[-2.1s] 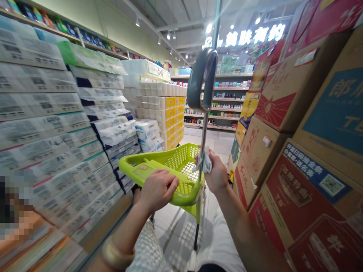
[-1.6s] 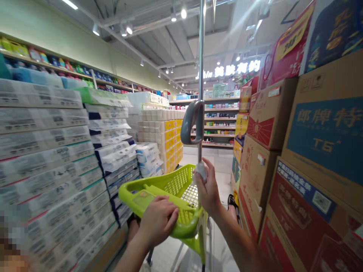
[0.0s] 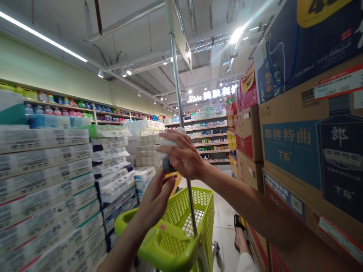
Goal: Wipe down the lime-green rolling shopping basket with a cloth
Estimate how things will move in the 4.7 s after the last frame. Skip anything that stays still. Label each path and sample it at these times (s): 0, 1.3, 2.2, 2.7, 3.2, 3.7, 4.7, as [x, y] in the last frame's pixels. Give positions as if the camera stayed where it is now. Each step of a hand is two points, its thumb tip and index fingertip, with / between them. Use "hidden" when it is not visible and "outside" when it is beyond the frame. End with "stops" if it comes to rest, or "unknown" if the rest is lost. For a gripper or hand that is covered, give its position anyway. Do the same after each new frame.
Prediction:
small white cloth: [169, 144] [180, 199] [177, 226] [176, 239] [175, 242] [179, 238] [180, 235]
left hand: [176, 176]/[180, 167] [151, 174]/[159, 170] [175, 221]/[175, 210] [171, 224]/[172, 217] [173, 240]/[171, 236] [170, 241]/[169, 227] [169, 237]/[167, 239]
right hand: [168, 158]/[154, 153] [180, 185]/[169, 190] [174, 240]/[167, 233] [180, 239]/[174, 236] [174, 246]/[171, 222] [176, 244]/[173, 245] [178, 233]/[176, 243]

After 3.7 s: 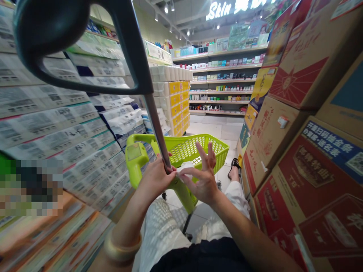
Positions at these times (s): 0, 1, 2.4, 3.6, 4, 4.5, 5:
small white cloth: [185, 171] [185, 167] [182, 171] [176, 171] [189, 166] [189, 168] [190, 176]
left hand: [176, 171]/[175, 161] [174, 168]/[173, 170] [172, 168]/[171, 166] [170, 168]/[168, 164] [169, 168]/[168, 165] [164, 169]/[163, 168] [164, 169]/[161, 167]
right hand: [182, 175]/[179, 175] [184, 166]/[181, 172] [183, 172]/[177, 171] [179, 171]/[174, 172] [190, 167]/[184, 166] [192, 174]/[186, 163] [191, 179]/[186, 176]

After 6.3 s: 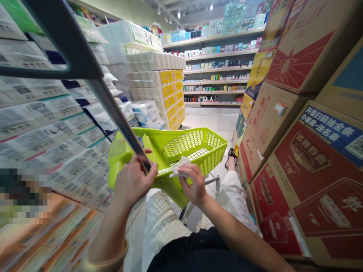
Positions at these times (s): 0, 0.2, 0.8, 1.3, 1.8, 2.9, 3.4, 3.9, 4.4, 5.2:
small white cloth: [181, 167] [166, 171] [178, 162] [185, 157] [187, 161] [189, 159] [188, 161] [189, 162] [181, 164] [187, 163]
left hand: [155, 164]/[151, 158] [155, 162]/[144, 145] [178, 169]/[181, 153] [178, 170]/[176, 170] [176, 174]/[175, 172] [173, 173]/[172, 172] [172, 174]/[172, 172] [171, 174]/[171, 174] [171, 173]/[171, 173] [162, 173]/[163, 172]
right hand: [183, 174]/[177, 169] [172, 172]/[165, 168] [172, 165]/[170, 165] [186, 157]/[185, 161] [188, 160]/[185, 163] [190, 159]/[187, 161] [189, 161]/[186, 162] [191, 161]/[188, 162] [184, 165]/[181, 165] [189, 165]/[185, 162]

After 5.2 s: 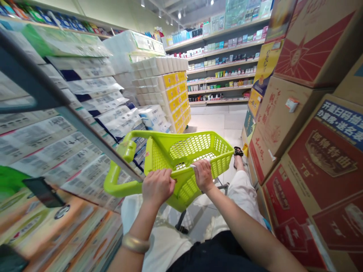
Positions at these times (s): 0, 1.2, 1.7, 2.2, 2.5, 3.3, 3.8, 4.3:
lime-green rolling shopping basket: [179, 159] [171, 156] [169, 154] [167, 158] [166, 158] [161, 168] stops
small white cloth: [193, 166] [175, 165] [156, 169] [164, 167] [158, 169] [165, 175] [156, 176] [162, 176]
left hand: [169, 178]/[170, 176] [153, 171]/[154, 170] [150, 167]/[149, 171] [149, 166]/[148, 171] [147, 169]/[146, 173] [138, 177]/[138, 182] [139, 177]/[139, 182] [143, 178]/[143, 183]
right hand: [195, 169]/[191, 165] [177, 167]/[173, 165] [162, 170]/[157, 169] [167, 168]/[164, 165] [163, 170]/[160, 168] [168, 176]/[164, 172] [162, 178]/[157, 174] [167, 177]/[161, 173]

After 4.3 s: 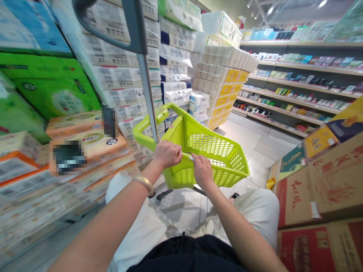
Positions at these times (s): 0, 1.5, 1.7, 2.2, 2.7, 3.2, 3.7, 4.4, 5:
small white cloth: [192, 158] [213, 170] [213, 176] [197, 167] [191, 171] [190, 175] [195, 186] [192, 182] [194, 187]
left hand: [180, 151]/[177, 154] [176, 143]/[177, 142] [180, 144]/[182, 138] [194, 158]/[196, 158] [188, 157]/[189, 160] stops
right hand: [196, 162]/[192, 155] [216, 175]/[213, 167] [215, 179]/[212, 171] [199, 174]/[198, 164] [191, 178]/[190, 167] [190, 183]/[189, 172] [195, 192]/[193, 178] [193, 190]/[192, 175] [197, 196]/[194, 178]

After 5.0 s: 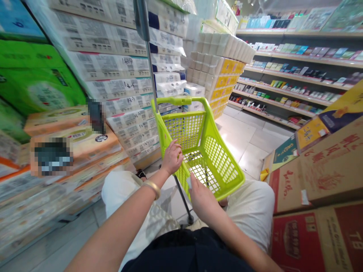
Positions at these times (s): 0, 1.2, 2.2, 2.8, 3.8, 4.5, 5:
small white cloth: [189, 182] [192, 187] [185, 175] [184, 173] [187, 180] [187, 174] [191, 179]
right hand: [192, 191]/[189, 173] [194, 195]/[192, 177] [187, 183]/[186, 168] [187, 182]/[185, 167] [190, 188]/[189, 171] [189, 182]/[188, 167] [192, 186]/[191, 171]

